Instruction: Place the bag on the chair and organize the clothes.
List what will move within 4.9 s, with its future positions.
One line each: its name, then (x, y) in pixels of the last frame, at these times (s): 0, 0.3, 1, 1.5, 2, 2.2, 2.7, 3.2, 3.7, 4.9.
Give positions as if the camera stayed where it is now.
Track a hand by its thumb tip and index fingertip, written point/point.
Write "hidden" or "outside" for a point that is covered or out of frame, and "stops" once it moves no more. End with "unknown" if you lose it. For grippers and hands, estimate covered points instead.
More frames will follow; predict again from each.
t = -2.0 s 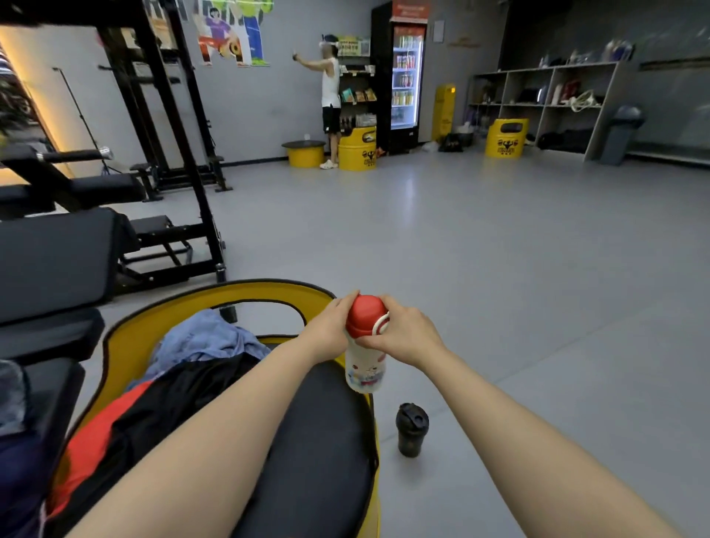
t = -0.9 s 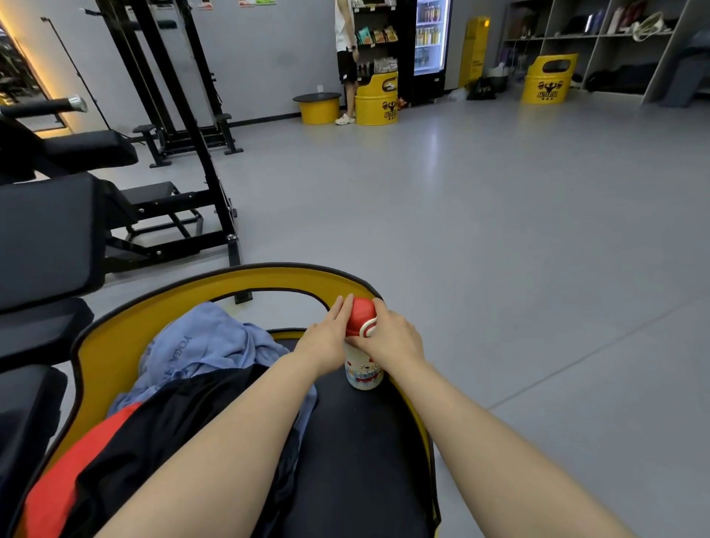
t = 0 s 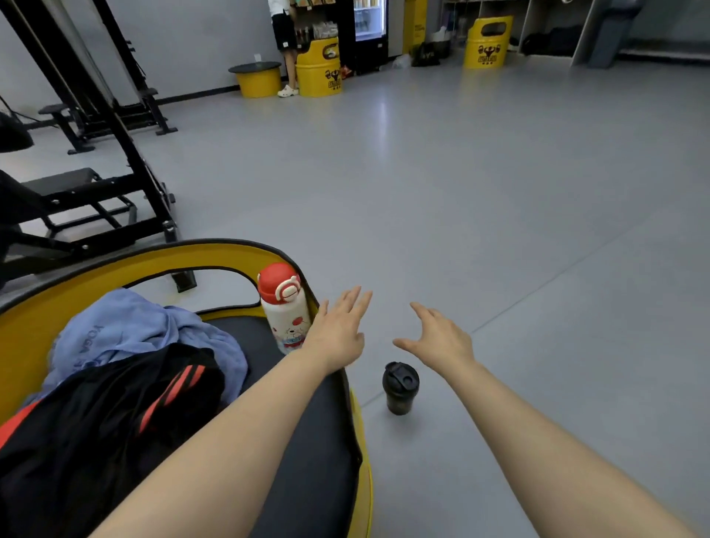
black shaker bottle: (401, 387) (401, 387) (406, 383) (402, 385) (423, 363) (430, 352) (397, 319) (270, 349) (290, 361) (291, 372)
left hand: (358, 326)/(365, 283) (398, 349)/(398, 311) (400, 376)/(385, 358) (405, 377)/(385, 363) (426, 355)/(413, 342) (435, 342)/(422, 327) (405, 290)/(389, 271) (274, 317)/(262, 291) (292, 346)/(285, 322) outside
right hand: (395, 334)/(414, 296) (423, 352)/(441, 314) (411, 393)/(410, 355) (398, 398)/(403, 362) (415, 378)/(425, 342) (421, 369)/(431, 327) (385, 335)/(396, 275) (247, 372)/(272, 294) (278, 381)/(291, 329) (99, 393)/(121, 270)

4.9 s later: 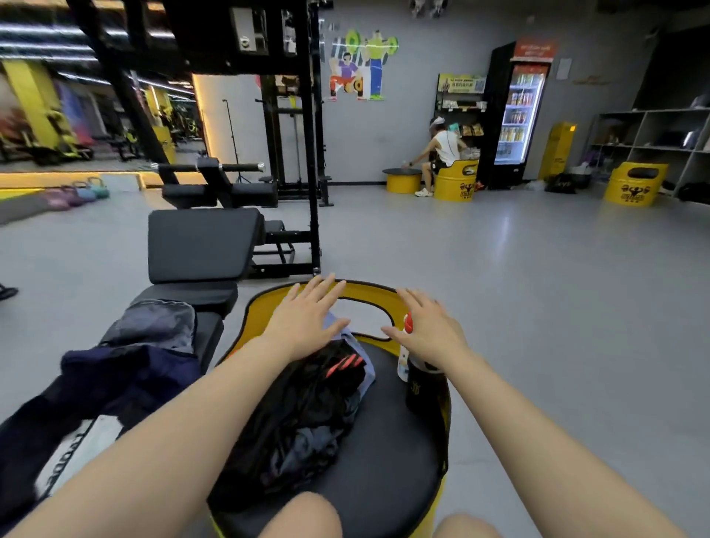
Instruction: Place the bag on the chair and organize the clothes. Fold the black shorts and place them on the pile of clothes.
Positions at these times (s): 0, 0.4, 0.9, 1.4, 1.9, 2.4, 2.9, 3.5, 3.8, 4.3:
black shorts with red stripes: (305, 399) (305, 399) (305, 399) (305, 399) (305, 399) (305, 399) (299, 392) (282, 400) (282, 382) (281, 295)
left hand: (348, 314)/(342, 274) (218, 302)/(208, 252) (39, 368)/(20, 309) (125, 400)/(113, 358) (227, 408)/(221, 376) (255, 443)/(257, 414) (249, 401)/(256, 392) (228, 327)/(239, 328) (201, 286)/(213, 289) (199, 228)/(190, 190)
right hand: (384, 322)/(398, 281) (284, 301)/(301, 250) (162, 341)/(177, 277) (184, 384)/(198, 332) (242, 411)/(254, 368) (265, 437)/(274, 400) (266, 412)/(276, 377) (270, 366)/(265, 367) (275, 321)/(272, 332) (253, 173)/(225, 172)

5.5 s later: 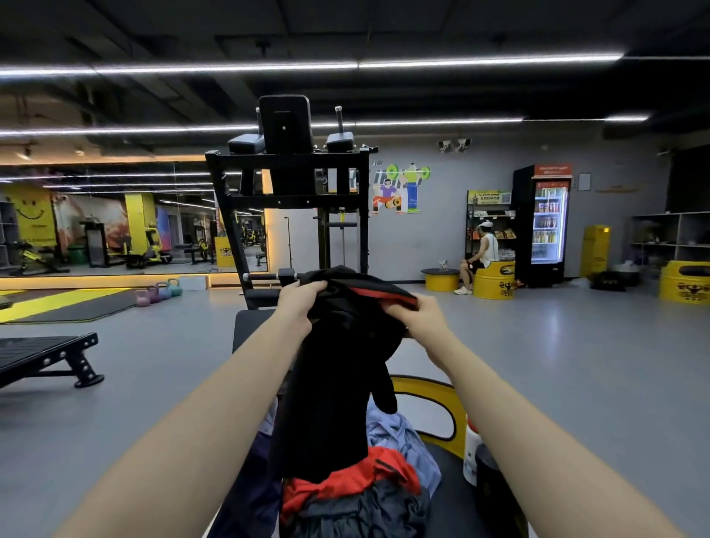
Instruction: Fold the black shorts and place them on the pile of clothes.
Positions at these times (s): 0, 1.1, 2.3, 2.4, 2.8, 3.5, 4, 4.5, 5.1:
black shorts with red stripes: (333, 366) (333, 388) (338, 411) (337, 409) (355, 408) (343, 385) (355, 398) (354, 402) (344, 389)
left hand: (328, 285)/(323, 283) (276, 292)/(282, 292) (336, 297)/(353, 277) (338, 293)/(355, 275) (339, 323)/(339, 302) (277, 300)/(286, 289) (290, 294)/(282, 286) (290, 301)/(288, 288) (331, 264)/(339, 264)
right hand: (382, 305)/(380, 301) (374, 300)/(372, 308) (370, 270)/(375, 266) (365, 283)/(368, 264) (368, 261)/(362, 258) (409, 294)/(408, 285) (420, 289)/(422, 283) (428, 293)/(425, 281) (374, 277)/(366, 268)

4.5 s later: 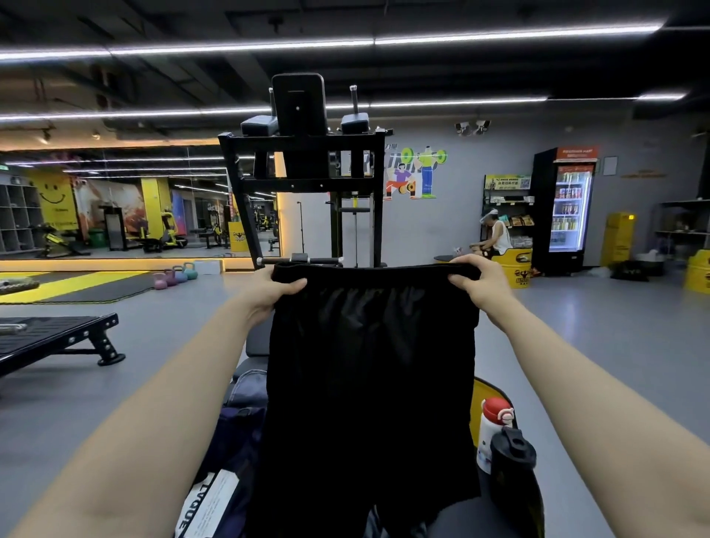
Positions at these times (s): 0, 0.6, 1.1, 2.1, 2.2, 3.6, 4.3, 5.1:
black shorts with red stripes: (372, 388) (363, 376) (378, 380) (403, 386) (398, 390) (398, 398) (378, 308) (374, 440)
left hand: (306, 284)/(304, 271) (350, 247)/(358, 246) (369, 262)/(381, 263) (369, 289)/(356, 287) (367, 285)/(353, 284) (378, 293)/(370, 279) (368, 254)/(366, 246) (356, 486)/(354, 467)
right hand: (450, 278)/(447, 266) (395, 261)/(387, 250) (375, 267)/(368, 235) (401, 259)/(409, 250) (405, 266)/(413, 252) (422, 298)/(423, 280) (404, 254)/(405, 244) (406, 472)/(404, 458)

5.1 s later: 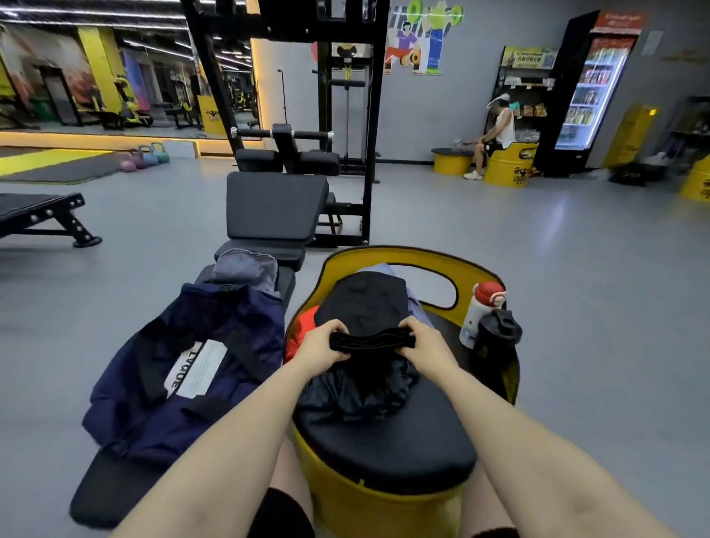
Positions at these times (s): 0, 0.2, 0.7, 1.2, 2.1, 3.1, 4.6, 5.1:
black shorts with red stripes: (366, 316) (369, 340) (373, 376) (376, 357) (379, 346) (376, 340) (372, 369) (372, 369)
left hand: (346, 357)/(345, 340) (349, 386)/(349, 367) (362, 449)/(358, 426) (365, 364)/(357, 349) (357, 310)/(355, 306) (346, 320)/(334, 319) (371, 360)/(363, 353) (362, 357)/(356, 345)
right hand: (398, 345)/(397, 333) (407, 375)/(404, 362) (416, 444)/(416, 425) (409, 369)/(411, 360) (402, 318)/(407, 312) (406, 319)/(411, 320) (377, 354)/(374, 338) (374, 355)/(373, 337)

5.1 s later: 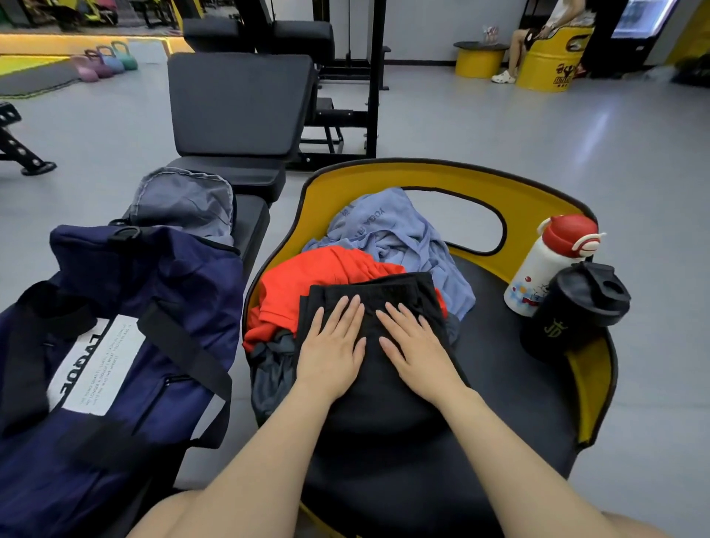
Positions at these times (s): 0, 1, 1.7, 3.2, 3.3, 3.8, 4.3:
black shorts with red stripes: (375, 355) (384, 353) (366, 364) (324, 367) (325, 368) (333, 361) (338, 363)
left hand: (359, 338)/(352, 315) (398, 345)/(384, 308) (379, 300)/(376, 302) (316, 323)/(316, 280) (316, 328)/(323, 284) (309, 314)/(286, 324) (313, 314)/(312, 324)
right hand: (379, 337)/(378, 306) (431, 338)/(446, 337) (375, 338)/(372, 312) (316, 354)/(333, 310) (317, 355)/(333, 309) (345, 319)/(364, 300) (346, 321)/(354, 306)

